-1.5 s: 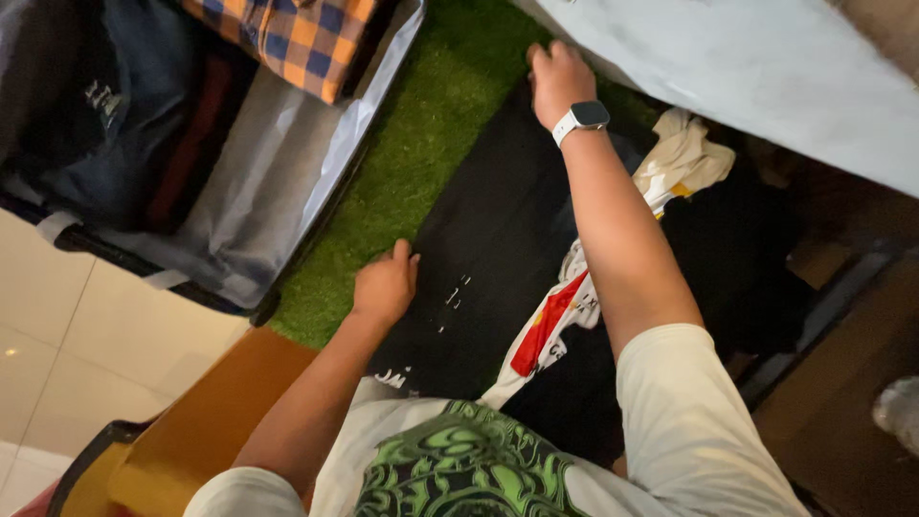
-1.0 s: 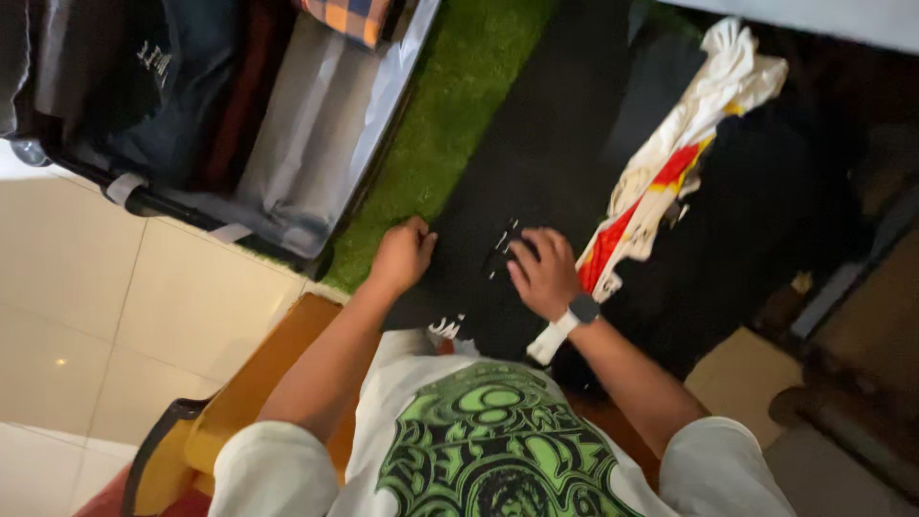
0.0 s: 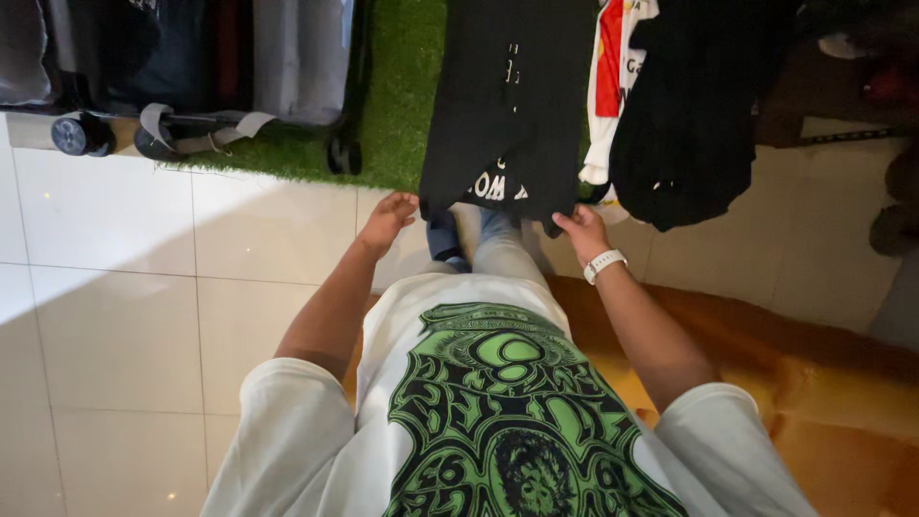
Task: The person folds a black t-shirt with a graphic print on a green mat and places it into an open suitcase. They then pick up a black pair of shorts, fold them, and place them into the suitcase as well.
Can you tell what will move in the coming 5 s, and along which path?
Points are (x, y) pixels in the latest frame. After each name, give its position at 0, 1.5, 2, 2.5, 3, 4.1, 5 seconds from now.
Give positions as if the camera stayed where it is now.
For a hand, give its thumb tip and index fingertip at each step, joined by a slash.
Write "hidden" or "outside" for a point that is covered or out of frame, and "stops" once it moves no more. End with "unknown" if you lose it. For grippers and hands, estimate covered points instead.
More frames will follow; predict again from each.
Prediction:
black t-shirt with white print: (510, 93) (497, 84) (487, 66) outside outside outside (466, 62)
left hand: (413, 203)/(416, 199) (403, 209)/(424, 191) (386, 235)/(404, 226) outside outside (418, 15)/outside (392, 141)/(376, 130)
right hand: (554, 214)/(556, 210) (562, 237)/(548, 214) (556, 271)/(549, 262) outside outside (537, 52)/(561, 25) (508, 175)/(523, 160)

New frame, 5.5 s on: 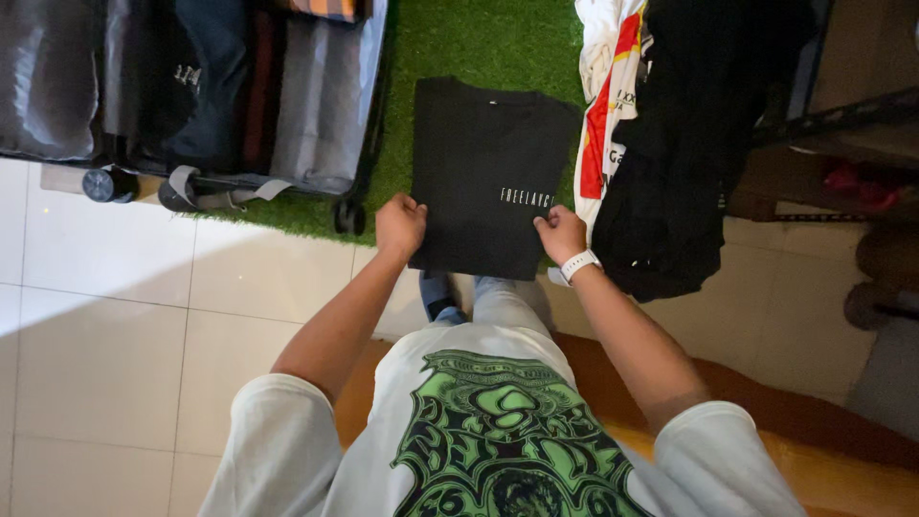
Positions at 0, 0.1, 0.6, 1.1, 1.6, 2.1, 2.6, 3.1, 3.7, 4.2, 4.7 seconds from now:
black t-shirt with white print: (488, 180) (489, 178) (490, 180) (490, 182) (494, 182) (495, 185) (481, 198) (480, 194) (488, 200) (496, 214) (499, 213)
left hand: (423, 207)/(413, 209) (426, 207)/(415, 209) (432, 211)/(422, 210) (427, 206)/(417, 210) (419, 213)/(412, 209) (430, 180)/(415, 178) (427, 120)/(413, 112) (416, 107)/(411, 107) (526, 150)/(539, 132) (573, 175)/(565, 164) (573, 162)/(570, 153)
right hand: (536, 219)/(549, 219) (537, 220)/(550, 222) (533, 221)/(546, 219) (536, 224)/(549, 220) (546, 222)/(553, 215) (562, 203)/(572, 188) (554, 135)/(568, 129) (558, 128)/(566, 126) (555, 187)/(572, 177) (544, 240)/(552, 235) (537, 259)/(551, 240)

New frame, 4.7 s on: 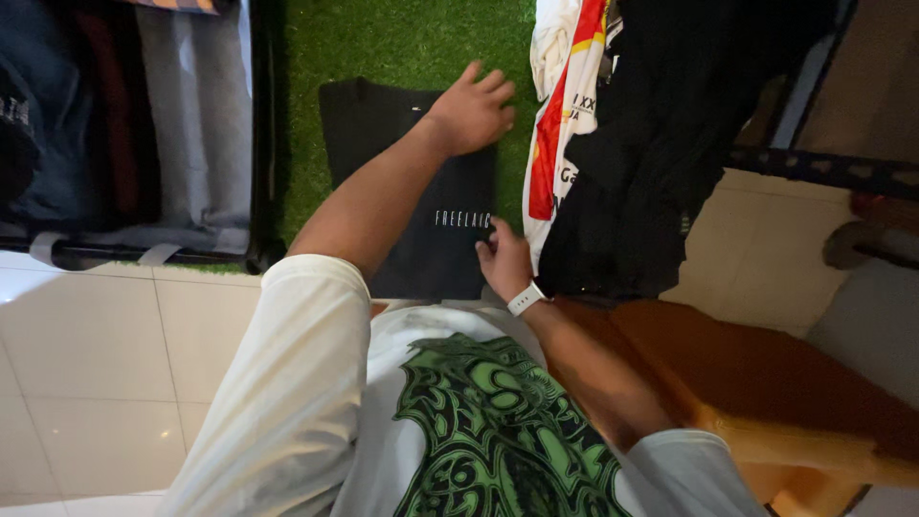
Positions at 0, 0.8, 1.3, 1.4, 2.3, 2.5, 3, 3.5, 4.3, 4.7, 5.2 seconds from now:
black t-shirt with white print: (428, 198) (403, 157) (398, 141) (402, 142) (428, 121) (433, 123) (436, 120) outside outside outside outside
left hand: (506, 130)/(502, 117) (357, 194)/(347, 188) (336, 236)/(323, 231) (332, 220)/(317, 211) (391, 64)/(367, 12) (351, 25)/(326, 14) (353, 8)/(344, 21) outside (317, 53)/(317, 63) (309, 59)/(299, 60) (392, 123)/(321, 107)
right hand: (479, 246)/(492, 222) (488, 257)/(492, 228) (473, 127)/(482, 97) (460, 106)/(472, 62) (461, 86)/(484, 23) (499, 49)/(520, 21) (504, 42)/(511, 19) outside outside outside (366, 129)/(319, 97)

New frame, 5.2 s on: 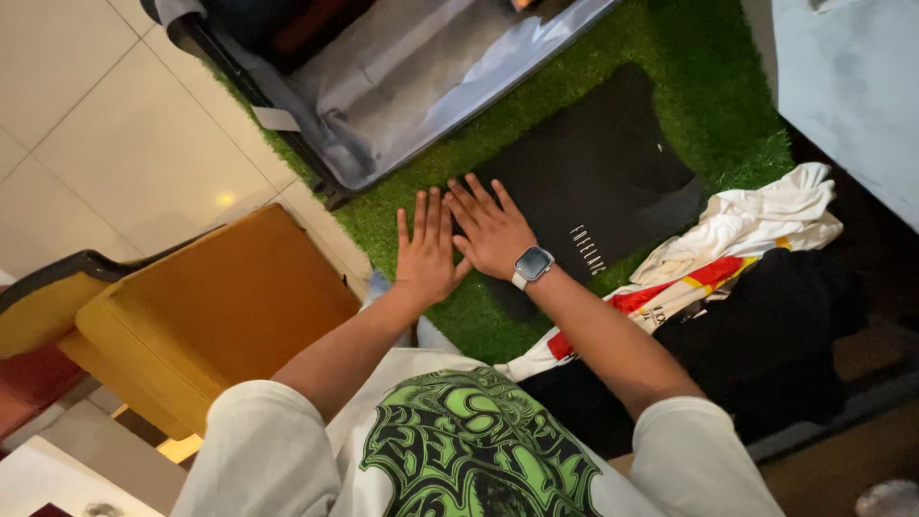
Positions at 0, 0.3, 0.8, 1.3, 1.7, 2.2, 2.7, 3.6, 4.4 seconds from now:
black t-shirt with white print: (574, 187) (559, 192) (564, 199) (558, 212) (558, 211) (552, 203) (555, 210) (550, 196) (554, 230)
left hand: (472, 255)/(442, 198) (473, 253)/(438, 198) (495, 295)/(459, 233) (502, 315)/(463, 246) (503, 320)/(473, 254) (508, 330)/(485, 259) (508, 330)/(490, 264) (537, 329)/(560, 293) (600, 132)/(580, 121)
right hand: (454, 242)/(448, 194) (519, 179)/(527, 120) (515, 235)/(516, 181) (533, 226)/(541, 168) (631, 164)/(681, 110) (535, 288)/(551, 241) (680, 200)/(711, 182) (667, 223)/(684, 218) (625, 236)/(656, 230)

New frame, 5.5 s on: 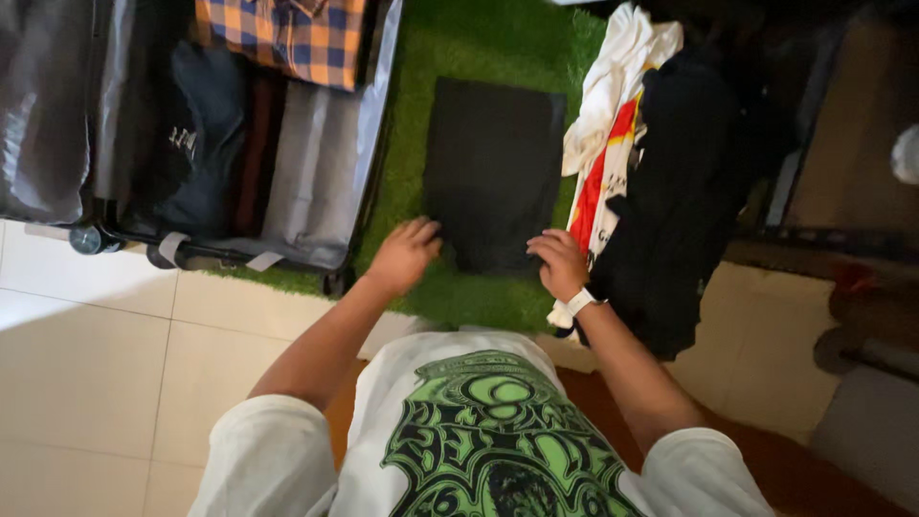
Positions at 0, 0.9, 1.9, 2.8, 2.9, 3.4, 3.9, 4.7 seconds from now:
black t-shirt with white print: (494, 172) (505, 192) (498, 192) (502, 203) (502, 203) (500, 200) (493, 194) (490, 219)
left hand: (432, 254)/(436, 241) (457, 278)/(452, 264) (472, 221)/(460, 214) (494, 180)/(484, 136) (489, 184)/(484, 144) (418, 273)/(438, 246) (418, 270)/(441, 256) (422, 193)/(421, 202)
right hand: (550, 262)/(532, 249) (533, 273)/(534, 256) (537, 213)/(542, 195) (515, 187)/(533, 146) (517, 188)/(532, 148) (563, 290)/(540, 270) (554, 280)/(536, 264) (557, 203)/(552, 202)

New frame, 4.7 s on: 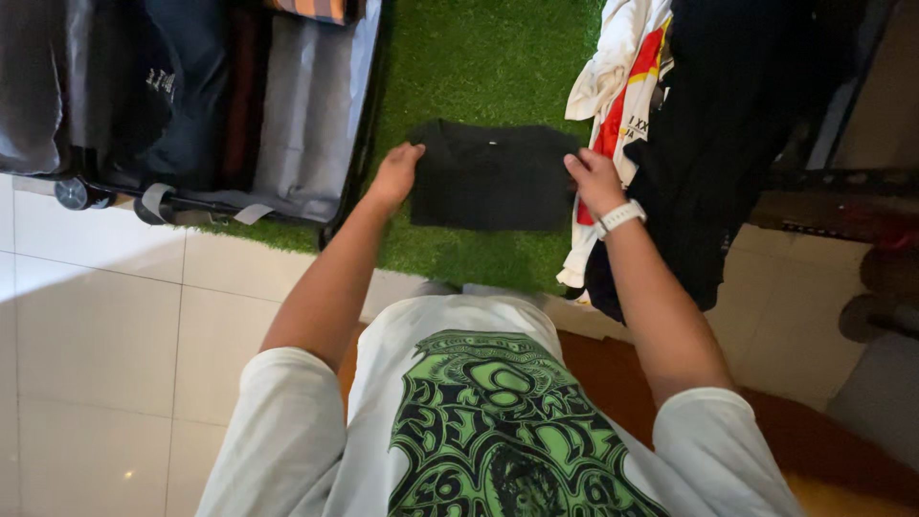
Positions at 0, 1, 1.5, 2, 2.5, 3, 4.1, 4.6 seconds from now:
black t-shirt with white print: (492, 177) (490, 192) stops
left hand: (419, 147)/(418, 158) (419, 139)/(415, 120) (419, 140)/(418, 129) (426, 144)/(414, 142) (452, 218)/(449, 198) (476, 227)/(464, 169) (484, 236)/(478, 179) (484, 241)/(484, 191)
right hand: (567, 159)/(562, 158) (564, 152)/(567, 149) (568, 149)/(570, 145) (576, 172)/(582, 166) (564, 241)/(572, 227) (504, 219)/(529, 171) (517, 157)/(523, 136) (531, 148)/(534, 135)

